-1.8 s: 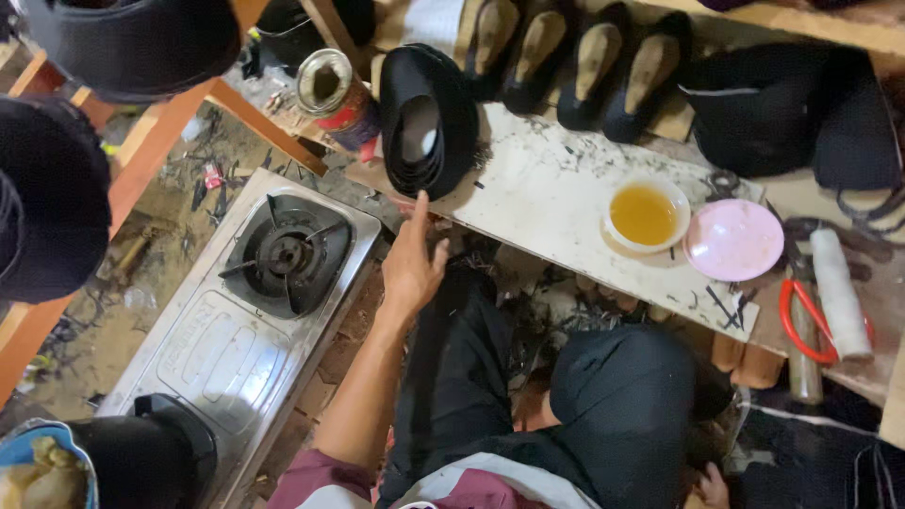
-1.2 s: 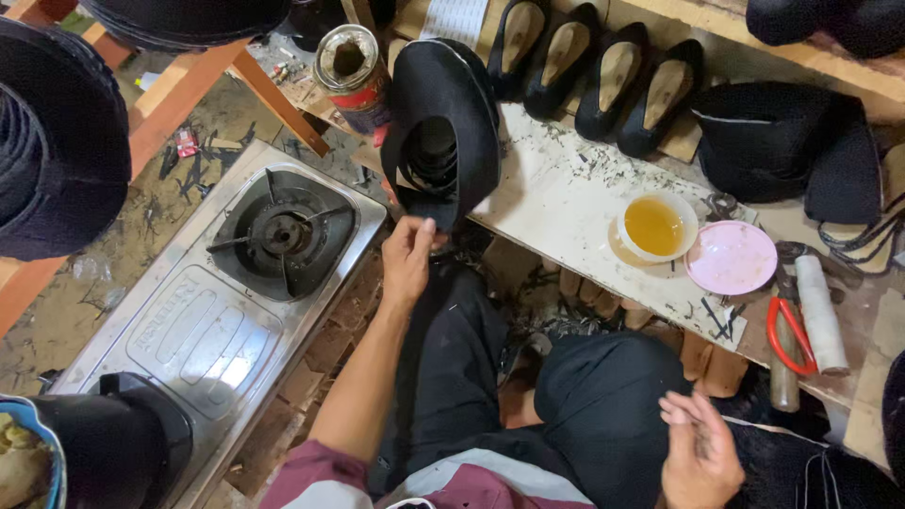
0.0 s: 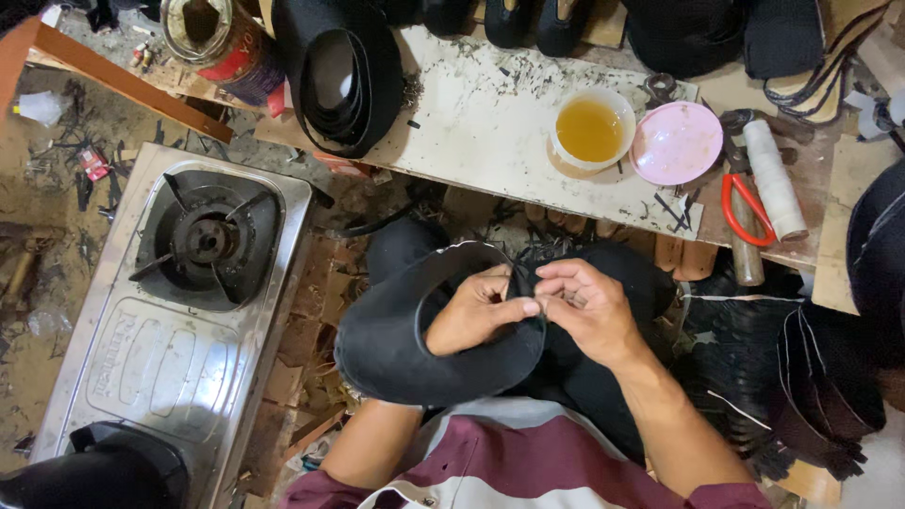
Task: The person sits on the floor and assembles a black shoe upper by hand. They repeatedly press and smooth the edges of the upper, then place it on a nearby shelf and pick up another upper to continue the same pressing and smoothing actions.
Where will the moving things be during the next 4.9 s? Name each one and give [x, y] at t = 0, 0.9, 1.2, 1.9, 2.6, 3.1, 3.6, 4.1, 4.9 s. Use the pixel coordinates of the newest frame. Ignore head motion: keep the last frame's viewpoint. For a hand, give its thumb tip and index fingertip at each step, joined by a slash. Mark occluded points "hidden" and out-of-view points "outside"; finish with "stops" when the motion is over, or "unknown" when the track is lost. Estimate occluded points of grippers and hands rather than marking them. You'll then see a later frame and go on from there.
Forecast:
black shoe upper: [410, 346] [397, 322] [391, 297] [418, 244] [429, 242] [409, 272] [385, 299] [440, 317] [507, 301]
left hand: [536, 307]/[507, 314] [482, 287]/[483, 252] [475, 280]/[481, 242] [497, 264]/[513, 223] [499, 277]/[522, 236] [485, 262]/[497, 221] [461, 257]/[467, 222] [497, 267]/[503, 216] [490, 271]/[509, 219]
right hand: [541, 300]/[541, 275] [565, 180]/[587, 133] [577, 179]/[592, 135] [570, 260]/[521, 242] [585, 280]/[537, 270] [580, 259]/[550, 242] [592, 183]/[604, 142] [559, 285]/[520, 260] [562, 295]/[541, 273]

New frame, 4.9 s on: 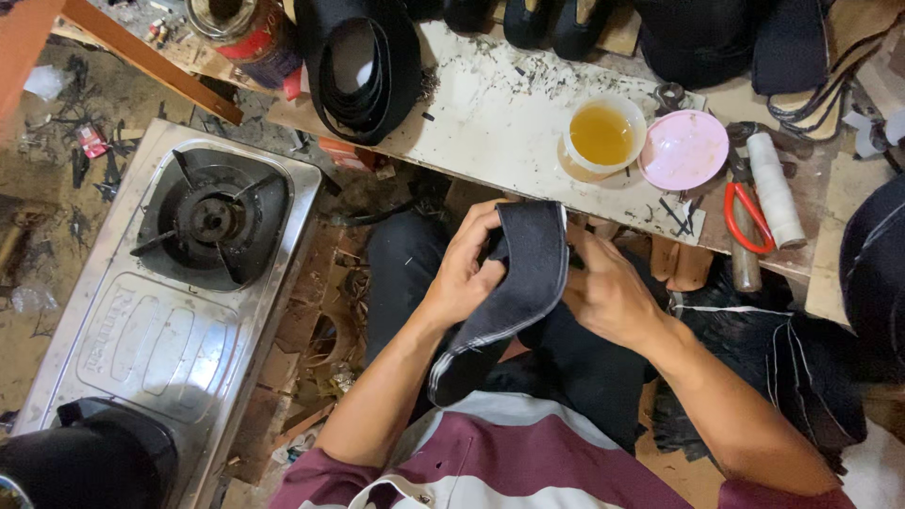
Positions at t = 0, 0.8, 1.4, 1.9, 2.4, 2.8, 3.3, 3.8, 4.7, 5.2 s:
black shoe upper: [512, 297] [501, 280] [449, 346] [444, 337] [468, 342] [388, 278] [409, 284] [412, 301] [343, 247] [484, 319]
left hand: [495, 267]/[518, 217] [492, 254]/[503, 204] [502, 256]/[484, 229] [507, 271]/[476, 232] [498, 265]/[498, 257] [494, 247]/[505, 247] [517, 261]/[528, 258] [518, 249]/[532, 254] [466, 236]/[471, 234] [509, 231]/[511, 228]
right hand: [563, 295]/[545, 272] [564, 305]/[542, 293] [517, 288]/[532, 234] [528, 274]/[556, 219] [572, 190]/[600, 144] [572, 239]/[575, 221] [556, 267]/[536, 237] [573, 283]/[542, 266] [587, 178]/[604, 150] [548, 271]/[527, 235]

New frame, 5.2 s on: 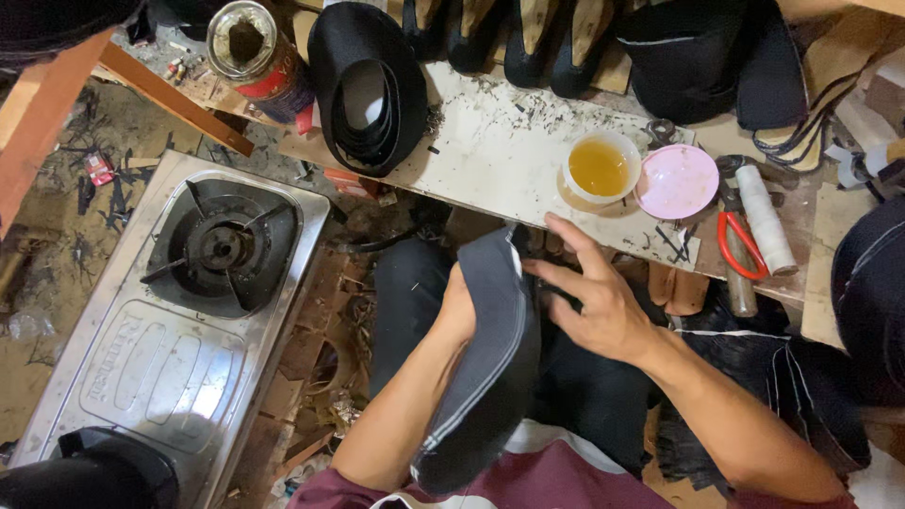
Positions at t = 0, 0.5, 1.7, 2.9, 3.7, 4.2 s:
black shoe upper: [488, 346] [496, 345] [502, 320] [505, 315] [507, 308] [479, 309]
left hand: [511, 259]/[513, 257] [507, 257]/[506, 251] [487, 231]/[484, 234] [487, 246]/[507, 246] [493, 247]/[511, 244] [492, 276]/[495, 289]
right hand: [551, 299]/[529, 264] [562, 299]/[531, 273] [551, 288]/[526, 262] [578, 247]/[577, 228] [554, 301]/[545, 265] [585, 212]/[597, 180]

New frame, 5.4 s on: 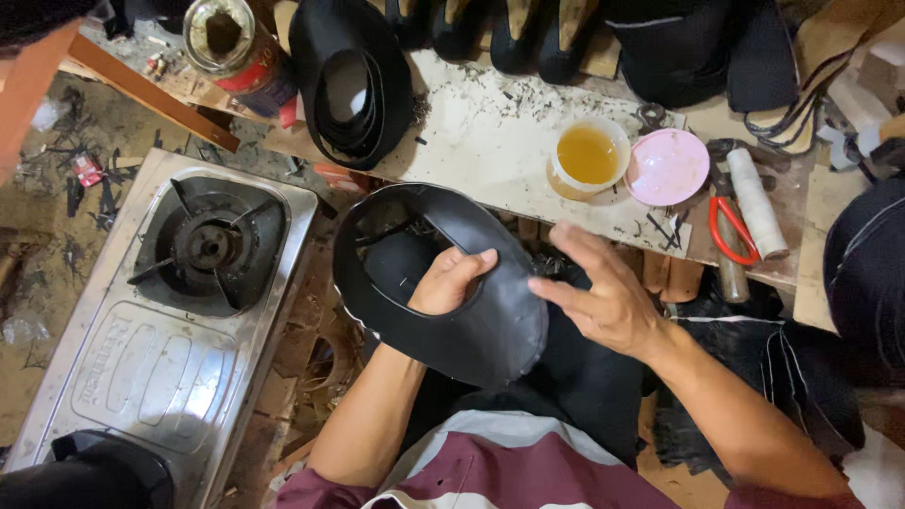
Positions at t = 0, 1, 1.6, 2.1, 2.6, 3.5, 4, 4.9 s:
black shoe upper: [474, 314] [459, 319] [468, 322] [455, 333] [457, 296] [490, 303] [490, 281] [503, 293]
left hand: [481, 256]/[481, 281] [483, 275]/[501, 282] [485, 272]/[506, 281] [456, 241]/[470, 246] [453, 246]/[460, 236] [492, 255]/[501, 225] [477, 236]/[490, 225] [500, 267]/[516, 287]
right hand: [563, 293]/[539, 283] [559, 298]/[534, 279] [570, 295]/[542, 289] [579, 266]/[562, 252] [567, 211]/[574, 200] [554, 267]/[529, 261] [532, 280]/[526, 233] [555, 288]/[530, 268]

